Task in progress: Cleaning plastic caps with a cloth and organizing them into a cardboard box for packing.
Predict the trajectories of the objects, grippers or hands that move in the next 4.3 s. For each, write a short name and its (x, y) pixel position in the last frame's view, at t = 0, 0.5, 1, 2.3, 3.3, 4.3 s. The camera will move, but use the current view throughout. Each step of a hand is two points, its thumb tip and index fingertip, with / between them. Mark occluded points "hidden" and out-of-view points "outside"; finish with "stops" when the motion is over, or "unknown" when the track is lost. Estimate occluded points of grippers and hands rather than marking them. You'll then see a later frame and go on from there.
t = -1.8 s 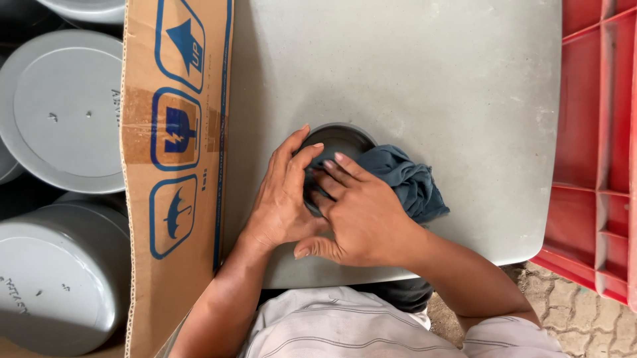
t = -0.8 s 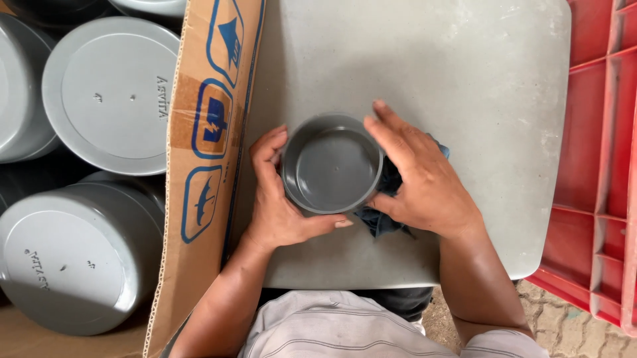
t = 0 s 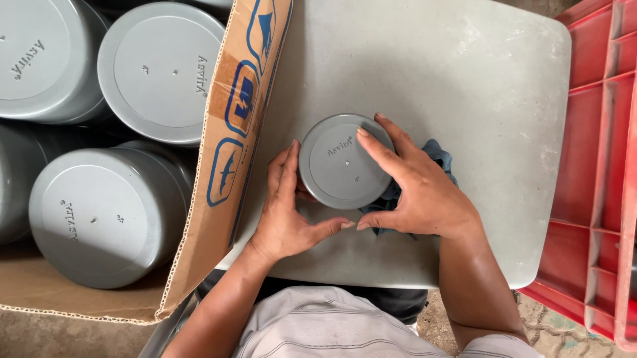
gray plastic cap: (346, 162) (376, 188) (236, 255) outside outside outside
left hand: (348, 228)/(294, 143) (374, 262)/(303, 166) outside/(38, 228) outside outside outside
right hand: (356, 228)/(360, 132) (387, 249)/(400, 152) (334, 323)/(312, 154) outside outside outside

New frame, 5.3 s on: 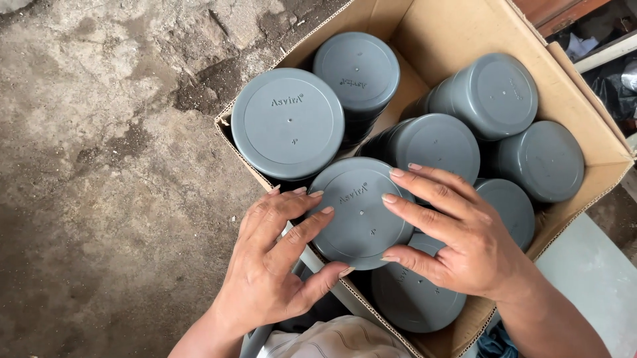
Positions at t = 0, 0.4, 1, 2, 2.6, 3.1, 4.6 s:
left hand: (347, 265)/(329, 216) (347, 266)/(332, 215) (372, 280)/(354, 223) (383, 285)/(367, 225) (435, 302)/(424, 255) outside outside
right hand: (383, 254)/(386, 202) (386, 257)/(390, 202) (397, 258)/(406, 202) (400, 262)/(407, 207) (447, 275)/(464, 229) outside outside

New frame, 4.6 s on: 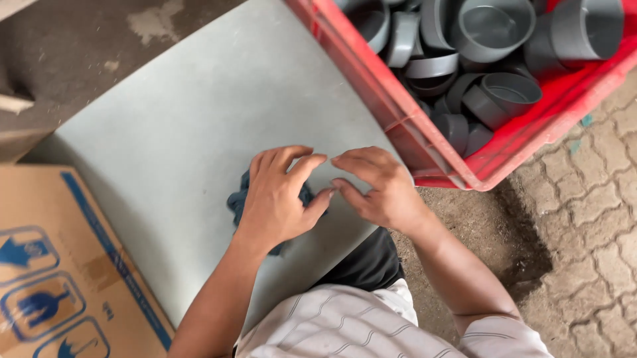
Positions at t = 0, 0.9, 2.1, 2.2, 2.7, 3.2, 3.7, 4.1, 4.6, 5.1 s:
gray plastic cap: (495, 27) outside outside outside outside outside (478, 28) (269, 193) (149, 293) (157, 268)
dark blue cloth: (261, 207) (261, 207) (261, 207) (261, 207) (261, 207) (261, 207) (261, 207) (261, 207) (261, 207) (276, 238)
left hand: (326, 191)/(323, 160) (477, 51)/(496, 15) (500, 33)/outside (489, 49)/outside (481, 62)/outside (501, 54)/outside (443, 130)/(450, 12) (304, 249)/(247, 166) (220, 289)/(148, 279) (227, 267)/(157, 258)
right hand: (335, 181)/(333, 165) (519, 20)/(527, 23) (507, 45)/outside (509, 37)/outside (561, 5)/outside (594, 17)/outside (489, 115)/(492, 13) (334, 231)/(321, 139) (255, 261)/(228, 216) (252, 256)/(269, 255)

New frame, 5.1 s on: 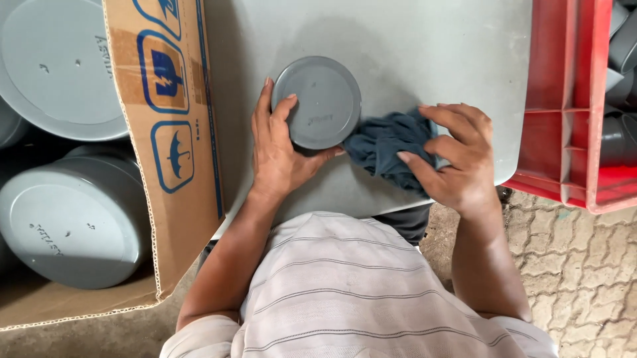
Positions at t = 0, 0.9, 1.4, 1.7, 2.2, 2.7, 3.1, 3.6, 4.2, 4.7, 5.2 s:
gray plastic cap: (316, 103) (319, 110) (323, 110) (316, 113) (318, 113) (334, 132) (327, 120) (324, 126) (324, 118) (326, 118) (324, 113)
dark blue cloth: (393, 147) (401, 142) (388, 132) (388, 163) (389, 159) (389, 152) (407, 154) (387, 153) (386, 153) (390, 148) (399, 153)
left hand: (343, 148)/(293, 95) (343, 152)/(319, 103) (329, 153)/(327, 116) (338, 149)/(324, 117) (331, 154)/(330, 117) (337, 180)/(346, 148) (336, 166)/(336, 133) (334, 166)/(335, 148) (335, 162)/(333, 147) (334, 162)/(333, 144) (333, 156)/(325, 144)
right hand: (403, 148)/(424, 157) (373, 138)/(356, 128) (348, 120)/(358, 92) (346, 146)/(339, 133) (339, 122)/(351, 125) (356, 96)/(359, 84) (340, 142)/(339, 127) (351, 102)/(349, 100) (355, 95)/(352, 89) (349, 131)/(343, 113) (335, 172)/(331, 140)

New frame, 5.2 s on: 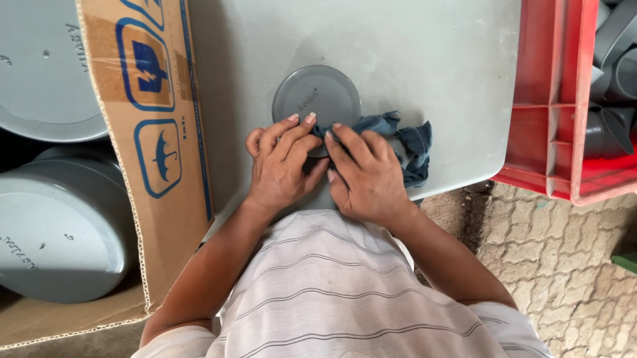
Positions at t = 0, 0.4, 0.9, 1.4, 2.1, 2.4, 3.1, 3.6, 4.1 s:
dark blue cloth: (388, 147) (390, 147) (375, 151) (376, 155) (384, 157) (374, 154) (382, 153) (375, 154) (377, 154)
left hand: (326, 153)/(319, 140) (323, 155)/(320, 142) (326, 157)/(321, 127) (329, 158)/(328, 132) (329, 147)/(313, 116) (326, 158)/(321, 129) (327, 149)/(318, 117) (329, 158)/(324, 131) (335, 161)/(327, 127)
right hand: (330, 169)/(325, 136) (338, 149)/(335, 113) (353, 114)/(342, 84) (346, 123)/(342, 93) (329, 153)/(324, 124) (344, 123)/(342, 91) (323, 147)/(338, 105) (340, 129)/(345, 99) (344, 124)/(341, 98)

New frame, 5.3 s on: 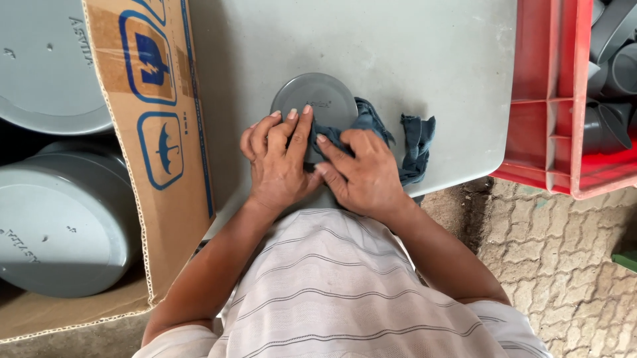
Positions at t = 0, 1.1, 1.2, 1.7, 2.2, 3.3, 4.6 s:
gray plastic cap: (314, 115) (304, 189) (306, 186) (304, 199) (314, 197) (311, 196) (304, 197)
dark blue cloth: (378, 147) (371, 206) (373, 205) (366, 219) (372, 222) (365, 217) (362, 217)
left hand: (329, 156)/(311, 112) (312, 225)/(299, 195) (313, 218)/(300, 192) (315, 238)/(301, 211) (312, 226)/(313, 207) (320, 232)/(306, 205) (310, 229)/(307, 214)
right hand: (320, 167)/(317, 142) (325, 210)/(325, 208) (334, 205)/(333, 206) (309, 239)/(307, 245) (306, 240)/(299, 240) (335, 189)/(337, 184) (326, 172)/(330, 177)

